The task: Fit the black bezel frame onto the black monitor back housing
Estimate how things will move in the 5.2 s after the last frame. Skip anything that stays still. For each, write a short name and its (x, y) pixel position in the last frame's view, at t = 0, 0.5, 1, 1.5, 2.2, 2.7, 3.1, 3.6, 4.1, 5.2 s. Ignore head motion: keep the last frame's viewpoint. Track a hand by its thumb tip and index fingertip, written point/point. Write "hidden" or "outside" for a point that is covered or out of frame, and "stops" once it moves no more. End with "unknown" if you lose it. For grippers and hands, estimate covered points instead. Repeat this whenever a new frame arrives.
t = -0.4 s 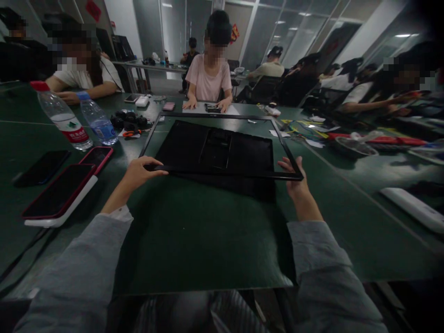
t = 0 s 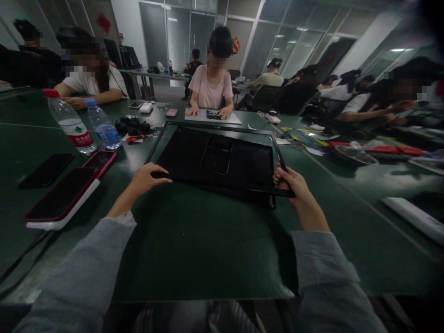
black monitor bezel frame: (219, 154) (217, 159) (217, 160) (216, 163) (216, 159) (212, 164) (212, 164) (212, 165) (213, 171) (214, 173)
black monitor back housing: (218, 161) (218, 161) (218, 161) (218, 161) (218, 161) (218, 161) (218, 161) (213, 166) (216, 171) (217, 172)
left hand: (171, 181)/(167, 176) (169, 179)/(169, 176) (177, 189)/(169, 184) (159, 171)/(157, 167) (157, 166)/(155, 162) (154, 172)/(151, 169) (155, 168)/(153, 167) (154, 168)/(153, 164) (155, 170)/(157, 167) (158, 170)/(159, 169)
right hand: (278, 169)/(276, 167) (269, 180)/(275, 170) (274, 181)/(274, 172) (272, 181)/(272, 173) (273, 181)/(273, 171) (270, 180)/(272, 171) (267, 181)/(270, 171) unknown

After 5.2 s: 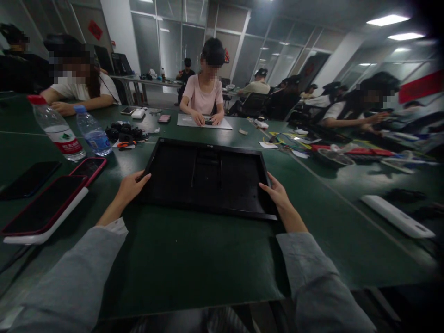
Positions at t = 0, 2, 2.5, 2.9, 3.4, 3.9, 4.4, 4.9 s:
black monitor bezel frame: (207, 176) hidden hidden (235, 140) (196, 154) (200, 171) (197, 174) (197, 174)
black monitor back housing: (207, 176) hidden (311, 180) stops
left hand: (150, 174)/(151, 173) (141, 173)/(138, 174) (141, 174)/(138, 176) (143, 166)/(133, 159) (135, 169)/(136, 167) (142, 177)/(142, 175) (143, 180)/(144, 179) (147, 179)/(143, 174)

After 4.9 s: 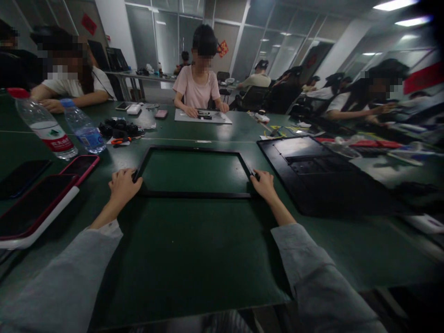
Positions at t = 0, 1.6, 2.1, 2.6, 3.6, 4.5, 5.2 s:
black monitor bezel frame: (195, 171) (205, 150) (211, 131) (214, 146) (209, 164) (196, 164) (196, 164)
black monitor back housing: (323, 174) hidden (286, 170) (261, 169) (198, 167) stops
left hand: (141, 178)/(138, 172) (159, 179)/(150, 178) (155, 171)/(146, 171) (160, 180)/(149, 175) (157, 175)/(154, 168) (135, 169)/(130, 168) (154, 172)/(147, 159)

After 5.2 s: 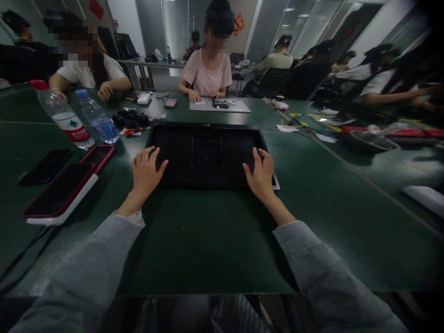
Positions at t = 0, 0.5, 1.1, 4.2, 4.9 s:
black monitor bezel frame: (207, 154) (206, 156) (213, 162) (221, 144) (208, 156)
black monitor back housing: (207, 155) (205, 158) (212, 163) (343, 163) (343, 163)
left hand: (165, 162)/(158, 150) (152, 159)/(148, 155) (145, 157)/(143, 155) (154, 154)/(154, 156) (149, 161)/(149, 163)
right hand: (247, 165)/(255, 148) (263, 167)/(265, 156) (269, 167)/(271, 155) (284, 156)/(295, 146) (266, 169)/(267, 157)

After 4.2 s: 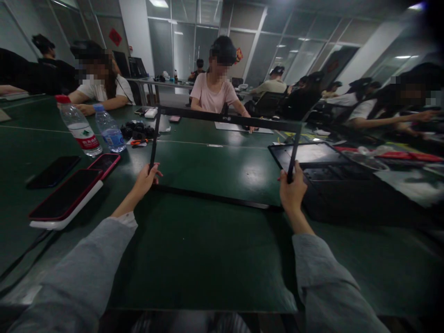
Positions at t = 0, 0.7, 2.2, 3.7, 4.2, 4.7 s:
black monitor bezel frame: (222, 157) (209, 167) (208, 174) (221, 101) (206, 96) (227, 121)
black monitor back housing: (336, 181) (336, 181) (336, 181) hidden hidden (252, 165)
left hand: (159, 164)/(159, 165) (153, 170)/(153, 172) (155, 175)/(154, 175) (164, 162)/(157, 166) (160, 159)/(152, 164) (166, 167)/(158, 167)
right hand: (281, 171)/(291, 162) (264, 183)/(265, 172) (264, 185)/(262, 176) unknown

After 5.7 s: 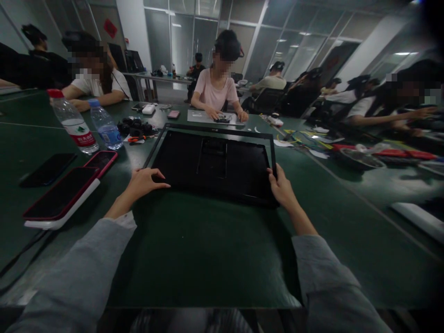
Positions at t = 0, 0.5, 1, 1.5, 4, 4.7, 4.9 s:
black monitor bezel frame: (214, 164) (215, 163) (213, 165) (214, 165) (336, 177) (283, 136) hidden
black monitor back housing: (213, 166) (213, 166) (213, 166) (213, 166) (332, 178) (320, 179) (320, 179)
left hand: (170, 185)/(162, 180) (173, 188)/(165, 183) (156, 168)/(152, 163) (156, 167)/(152, 168) (149, 160)/(154, 172) (149, 159)/(150, 162) (155, 161)/(144, 152)
right hand: (267, 174)/(270, 162) (268, 175)/(271, 165) (265, 177)/(270, 169) (267, 179)/(269, 168) (352, 191)/(390, 190) (310, 174)/(341, 163) unknown

